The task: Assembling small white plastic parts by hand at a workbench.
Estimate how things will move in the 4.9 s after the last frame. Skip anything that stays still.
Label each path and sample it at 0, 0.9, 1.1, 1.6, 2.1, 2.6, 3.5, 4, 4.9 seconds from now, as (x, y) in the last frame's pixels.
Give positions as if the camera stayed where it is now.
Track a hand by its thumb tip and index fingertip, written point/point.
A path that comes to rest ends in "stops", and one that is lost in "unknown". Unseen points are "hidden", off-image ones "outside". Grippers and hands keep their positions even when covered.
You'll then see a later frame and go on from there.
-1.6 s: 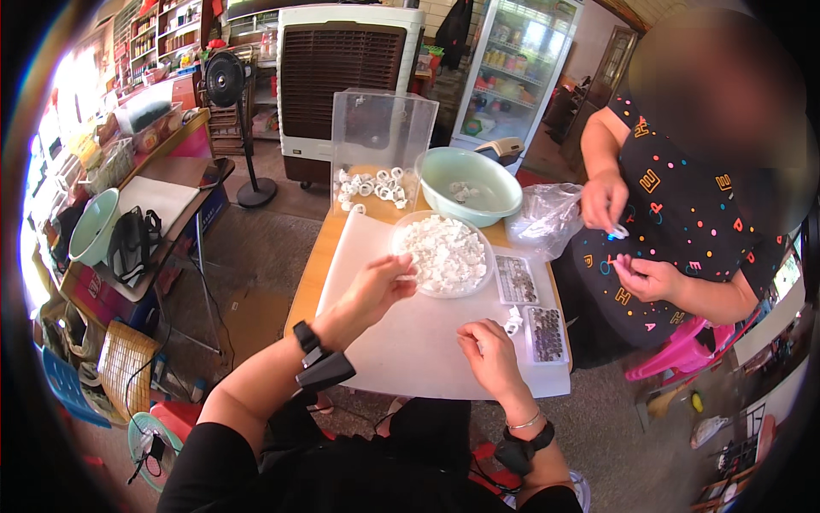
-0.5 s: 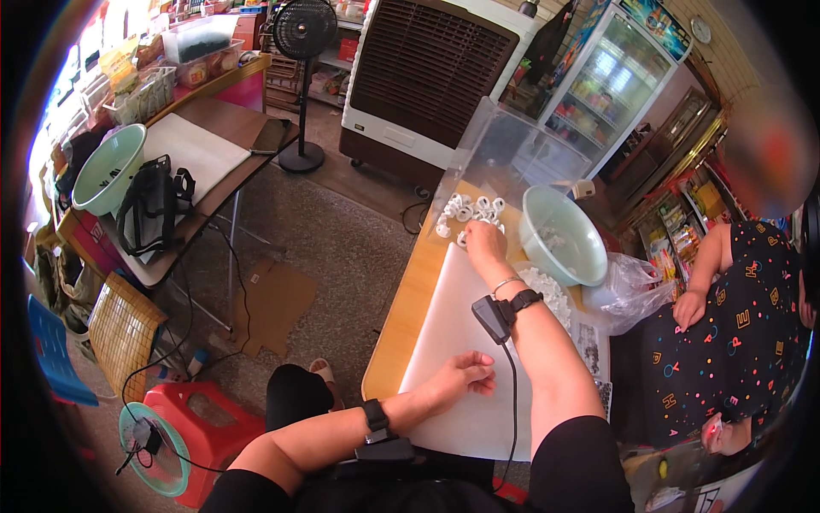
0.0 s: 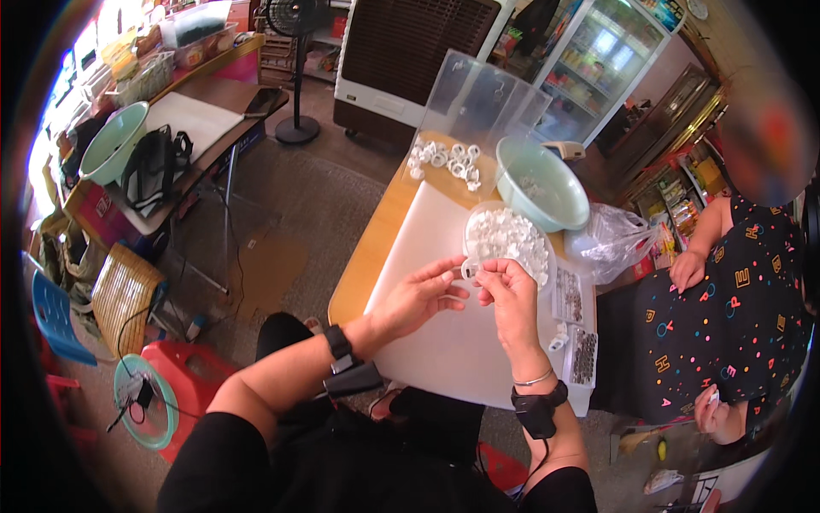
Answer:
white plastic ring housing: (469, 269) (468, 323) (469, 323) (459, 337) (460, 295) (457, 273) (444, 290) (459, 294) (466, 293)
left hand: (447, 272)/(463, 262) (447, 311)/(456, 311) (449, 314)/(459, 313) (436, 323)/(446, 321) (439, 284)/(443, 287) (438, 263)/(443, 264) (423, 287)/(431, 283) (439, 281)/(442, 285) (443, 282)/(448, 286)
right hand: (481, 269)/(481, 268) (587, 321)/(584, 321) (580, 317)/(578, 317) (559, 307)/(558, 308) (509, 295)/(512, 297) (503, 285)/(505, 287) (499, 302)/(501, 303) stops

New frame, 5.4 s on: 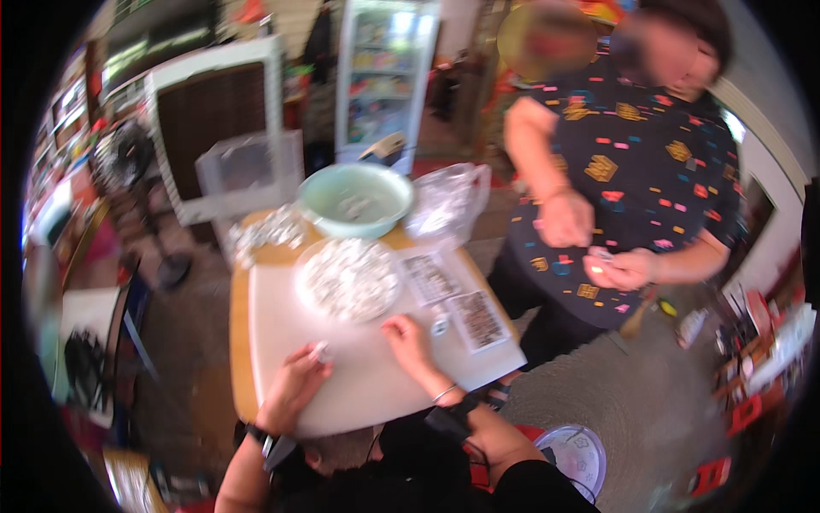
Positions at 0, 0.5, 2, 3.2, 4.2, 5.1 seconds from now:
white plastic ring housing: (320, 350) (333, 348) (348, 367) (339, 363) stops
small silver button battery: hidden (361, 346) (353, 364) hidden hidden hidden
left hand: (316, 353)/(323, 347) (325, 351)/(337, 343) (337, 364)/(350, 359) (330, 366)/(344, 359) (331, 360)/(345, 355) (332, 359)/(345, 354)
right hand: (385, 327)/(386, 325) (366, 345)/(363, 343) (354, 359)/(356, 354) (397, 321)/(394, 319) (423, 308)/(422, 306) (394, 343)/(391, 338)

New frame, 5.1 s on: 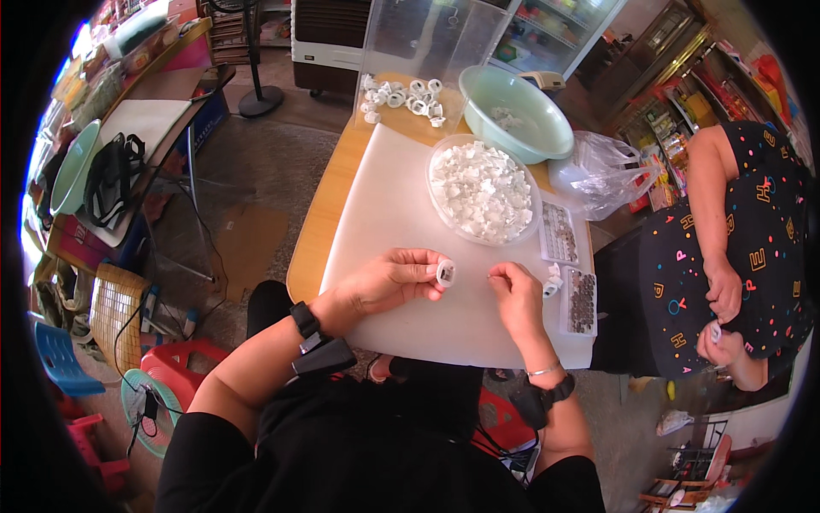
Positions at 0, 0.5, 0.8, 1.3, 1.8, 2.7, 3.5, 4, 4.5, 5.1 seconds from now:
white plastic ring housing: (446, 272) (446, 274) (450, 276) (449, 275) (448, 277) (447, 275) (449, 279) (446, 279) (431, 283) (429, 273)
small silver button battery: hidden (481, 294) (472, 276) (456, 274) hidden hidden hidden hidden hidden hidden
left hand: (434, 267)/(450, 268) (434, 267)/(452, 267) (438, 267)/(454, 266) (438, 268)/(450, 269) (439, 270)/(450, 271) (436, 267)/(451, 269) (439, 272)/(453, 272) (437, 272)/(451, 273) (423, 278)/(435, 276) (420, 268)/(433, 263)
right hand: (494, 278)/(493, 272) (485, 297)/(486, 292) (477, 283)/(479, 274) (465, 281)/(462, 269) (460, 280)/(457, 277) (461, 276)/(462, 271) (458, 277)/(458, 272) (454, 275)/(455, 271) (444, 280)/(445, 274) (439, 273)/(439, 268)

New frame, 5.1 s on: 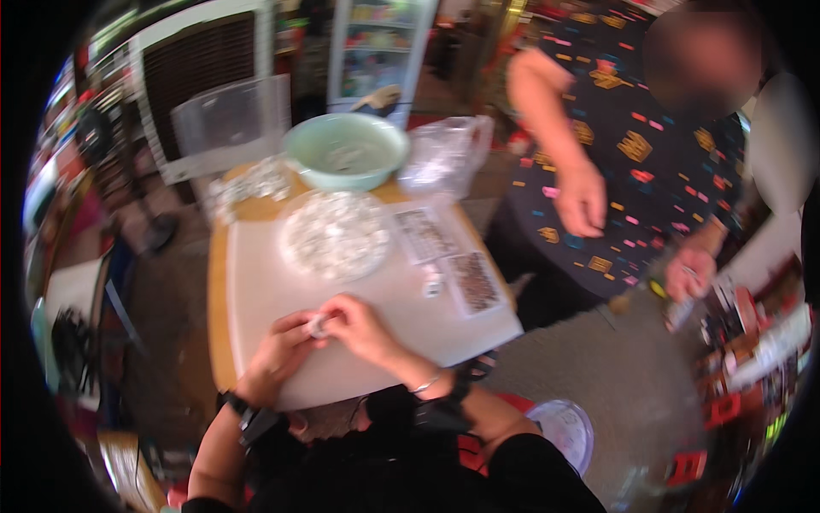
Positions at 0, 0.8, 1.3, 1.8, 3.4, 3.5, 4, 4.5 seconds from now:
white plastic ring housing: (318, 326) (310, 310) (317, 317) (318, 313) (323, 319) (320, 317) (324, 316) (314, 303)
left hand: (310, 325)/(320, 316) (302, 311)/(315, 301) (307, 315)/(323, 307) (315, 317)/(327, 308) (317, 319)/(330, 313) (318, 318)/(330, 311) (320, 315)/(332, 309) (306, 306)/(317, 301)
right hand: (323, 323)/(323, 318) (311, 318)/(303, 300) (321, 315)/(308, 301) (328, 314)/(318, 301) (325, 331)/(322, 316) (325, 331)/(323, 317) (325, 323)/(323, 316) (363, 251)/(362, 244)

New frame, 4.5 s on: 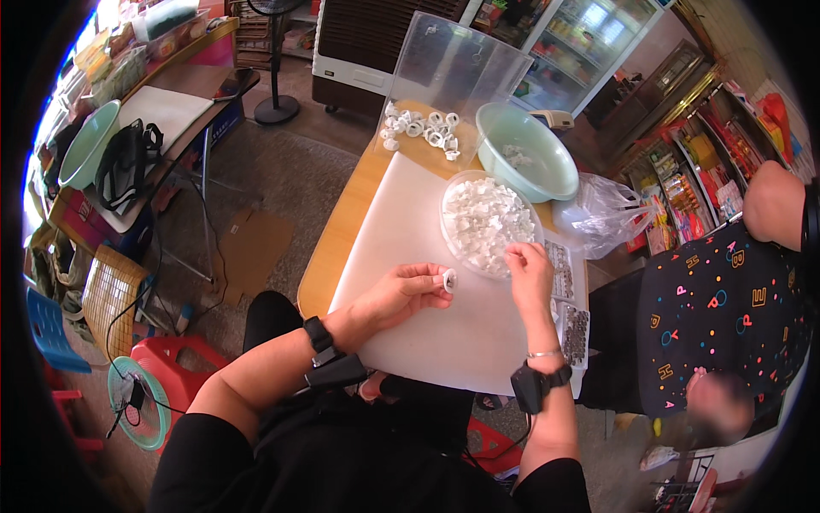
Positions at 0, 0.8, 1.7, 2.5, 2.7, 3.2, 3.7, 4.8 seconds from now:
small white plastic cover: hidden (498, 243) (453, 282) (458, 305) (459, 310) (467, 310) (468, 305) (456, 297)
right hand: (508, 256)/(511, 249) (501, 246)/(501, 239) (459, 286)/(464, 284) (468, 315)/(470, 306) (487, 313)/(486, 301) (474, 310)/(474, 305) (477, 305)/(482, 304) (464, 306)/(464, 296)

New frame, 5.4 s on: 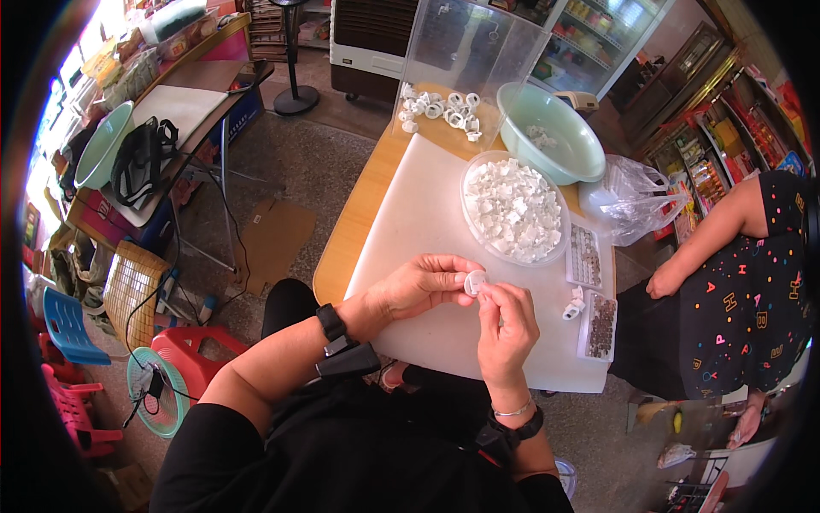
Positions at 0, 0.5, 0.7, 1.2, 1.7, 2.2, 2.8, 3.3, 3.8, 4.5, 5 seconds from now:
left hand: (461, 275)/(478, 272) (462, 276)/(479, 273) (462, 277)/(479, 274) (464, 278)/(480, 276) (463, 278)/(480, 278) (471, 299)/(485, 289) (467, 288)/(481, 284) (470, 291)/(481, 283) (463, 272)/(481, 276) (464, 280)/(483, 277) (462, 281)/(478, 281)

